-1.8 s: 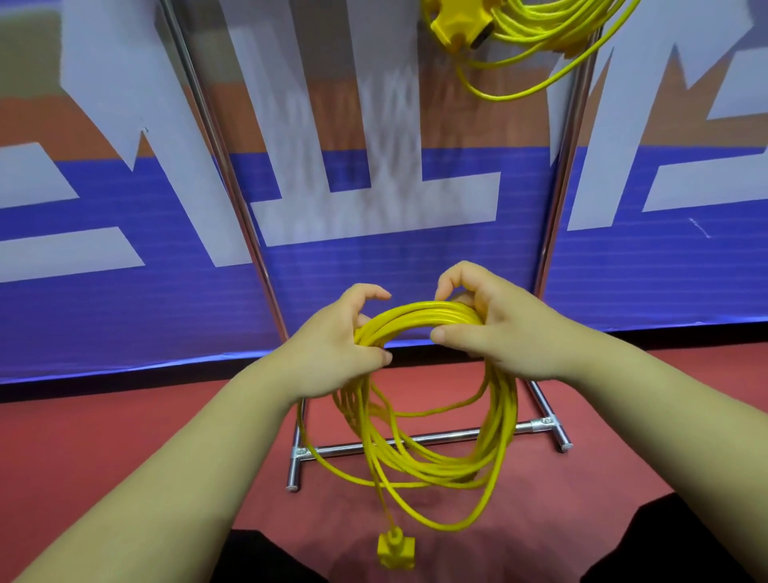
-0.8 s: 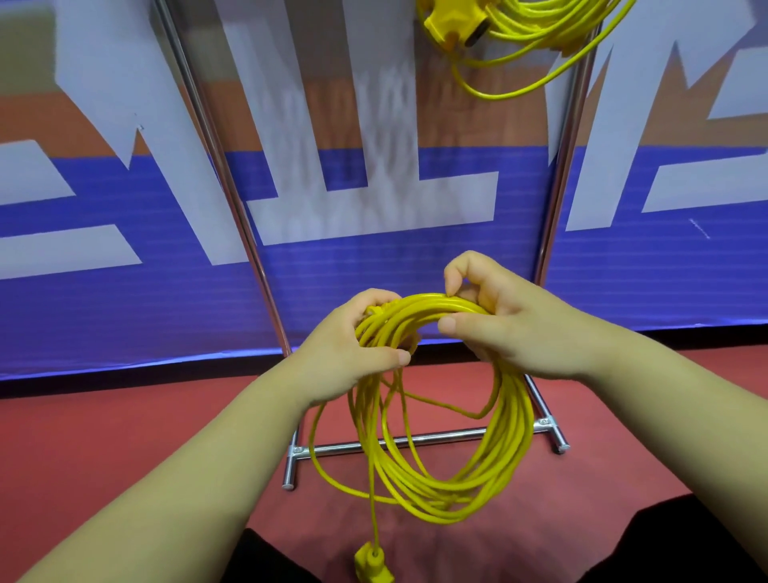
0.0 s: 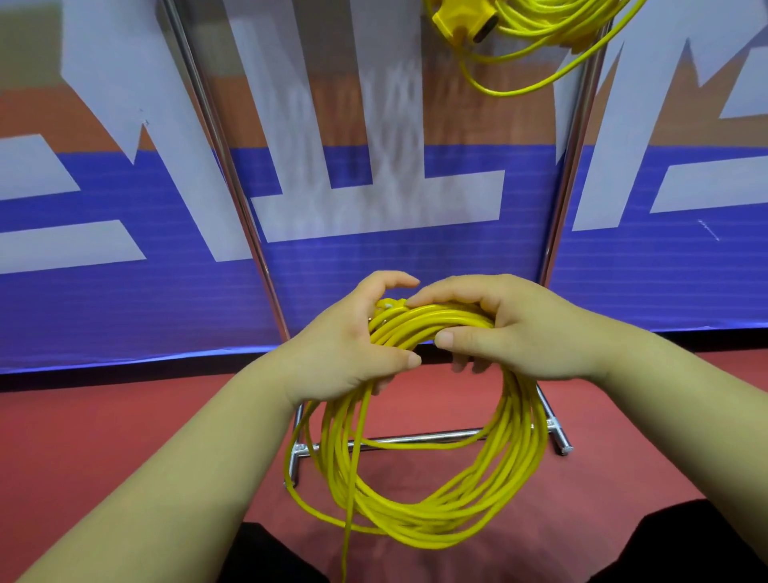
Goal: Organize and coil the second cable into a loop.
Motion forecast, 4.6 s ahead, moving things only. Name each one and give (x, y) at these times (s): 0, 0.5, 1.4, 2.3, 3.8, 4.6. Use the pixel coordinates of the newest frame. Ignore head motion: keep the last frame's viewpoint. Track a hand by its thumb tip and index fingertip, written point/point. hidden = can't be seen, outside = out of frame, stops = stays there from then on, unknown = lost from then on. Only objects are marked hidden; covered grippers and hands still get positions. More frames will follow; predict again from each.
yellow coiled extension cable: (430, 423) (447, 390) (522, 317) (481, 321) (465, 368) (513, 379)
left hand: (415, 357)/(420, 287) (415, 361)/(382, 253) (442, 411)/(419, 379) (434, 311)/(356, 271) (396, 337)/(411, 314) (456, 341)/(469, 340)
right hand: (440, 336)/(409, 300) (450, 290)/(428, 265) (585, 209)/(571, 177) (540, 229)/(538, 173) (553, 238)/(500, 211) (572, 220)/(517, 206)

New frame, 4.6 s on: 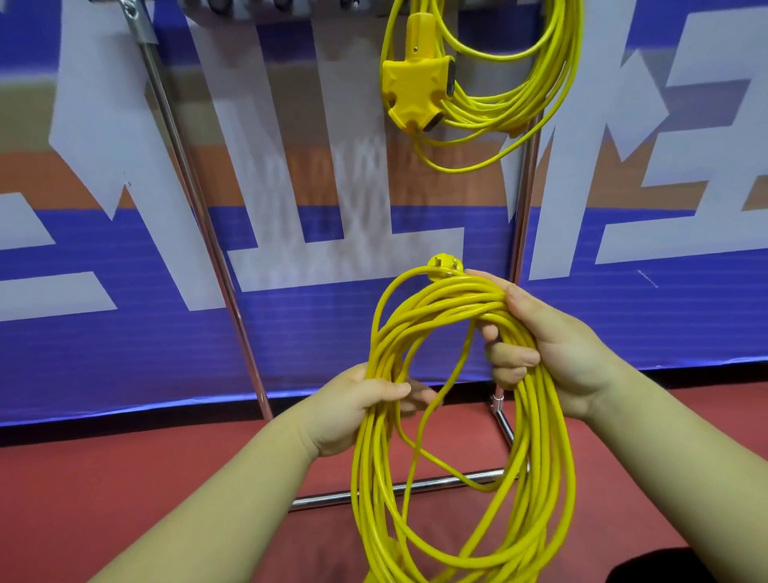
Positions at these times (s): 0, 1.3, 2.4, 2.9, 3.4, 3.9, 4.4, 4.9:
yellow coiled extension cable: (462, 430) (386, 458) (381, 426) (290, 371) (272, 367) (270, 399) (331, 511) (306, 431)
left hand: (412, 394)/(426, 392) (365, 376)/(360, 350) (338, 340)/(352, 290) (240, 306)/(228, 268) (186, 293)/(184, 265) (209, 322)/(224, 298) (370, 431)/(374, 423) (301, 359)/(304, 364)
right hand: (503, 288)/(460, 274) (405, 406)/(400, 342) (422, 367)/(423, 334) (353, 506)/(382, 469) (316, 519)/(342, 489) (411, 492)/(428, 473) (395, 416)/(406, 404) (447, 403)/(457, 406)

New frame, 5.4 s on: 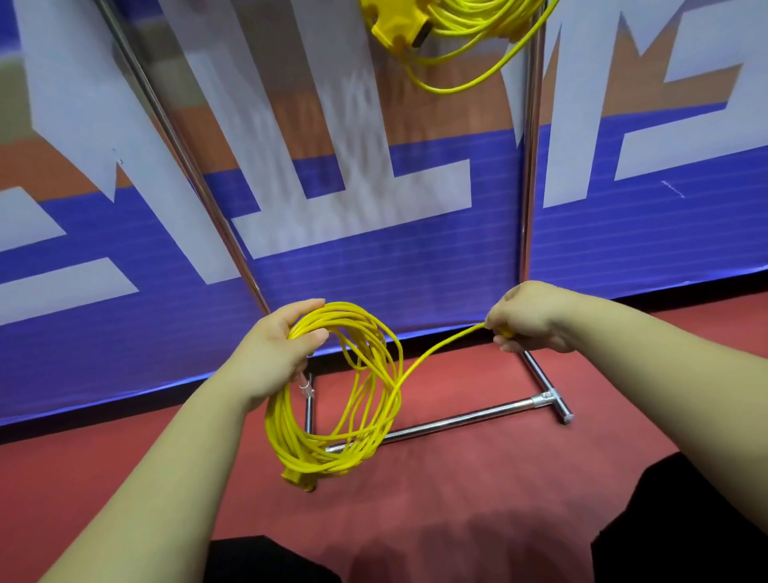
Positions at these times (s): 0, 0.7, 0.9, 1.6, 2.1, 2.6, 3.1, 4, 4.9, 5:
yellow coiled extension cable: (335, 389) (393, 395) (403, 395) (402, 382) (392, 389) (389, 363) (423, 354) (402, 353) (264, 258) (200, 210)
left hand: (323, 333)/(328, 300) (376, 340)/(377, 269) (377, 327)/(367, 250) (353, 296)/(355, 269) (358, 305)/(348, 263) (306, 276)/(299, 245) (336, 296)/(330, 273) (341, 287)/(318, 203) (178, 184)/(166, 81) (102, 121)/outside
right hand: (488, 324)/(491, 327) (413, 302)/(427, 268) (411, 289)/(416, 271) (407, 306)/(386, 260) (405, 315)/(375, 268) (411, 315)/(382, 256) (435, 265)/(403, 239) (425, 312)/(399, 276) (322, 156)/(260, 74) (258, 81)/outside

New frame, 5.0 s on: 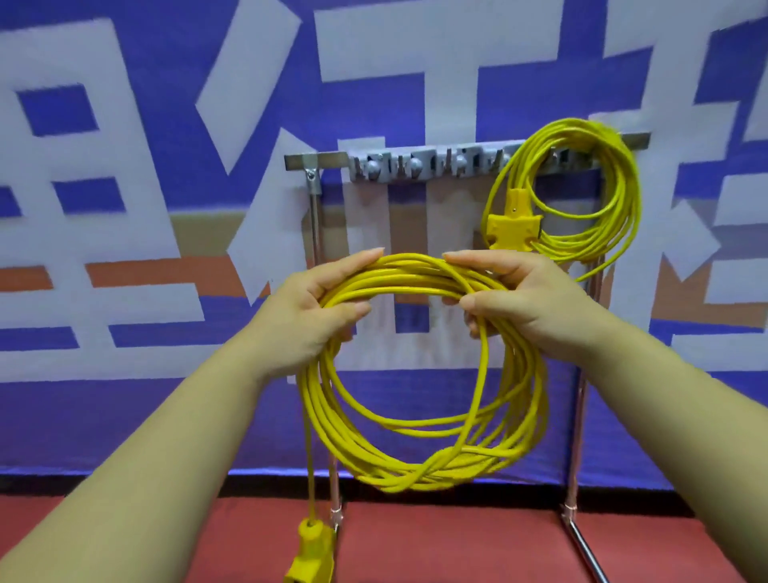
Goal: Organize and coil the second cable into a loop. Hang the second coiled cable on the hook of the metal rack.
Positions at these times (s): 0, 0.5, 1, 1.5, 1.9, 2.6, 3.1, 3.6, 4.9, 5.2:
yellow coiled extension cable: (422, 373) (363, 251) (367, 208) (378, 208) (388, 221) (394, 223) (393, 224) (388, 219) (397, 222) (396, 221)
left hand: (363, 304)/(383, 253) (313, 174)/(330, 143) (328, 138)/(336, 120) (339, 139)/(345, 122) (352, 150)/(359, 132) (350, 169)/(354, 144) (351, 173)/(352, 140) (334, 228)/(304, 208) (382, 320)/(365, 296) (387, 322)/(364, 297)
right hand: (462, 304)/(442, 262) (400, 175)/(385, 143) (392, 150)/(386, 125) (398, 143)/(393, 122) (410, 156)/(406, 137) (412, 171)/(408, 144) (406, 188)/(411, 142) (423, 219)/(436, 189) (406, 338)/(410, 339) (404, 326)/(411, 322)

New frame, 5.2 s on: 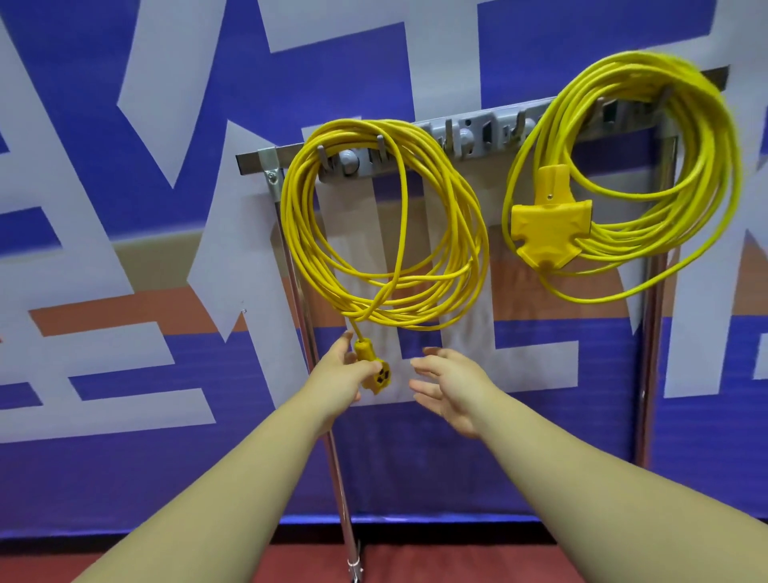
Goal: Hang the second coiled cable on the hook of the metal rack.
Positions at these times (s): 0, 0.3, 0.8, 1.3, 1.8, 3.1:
left hand: (385, 360)/(354, 326) (392, 340)/(377, 326) (391, 309)/(392, 317) (370, 306)/(308, 286) (430, 281)/(411, 217) (297, 212)/(311, 197)
right hand: (409, 361)/(419, 352) (398, 368)/(414, 363) (418, 362)/(415, 357) (445, 323)/(437, 320) (444, 261)/(427, 267) (453, 265)/(479, 252)

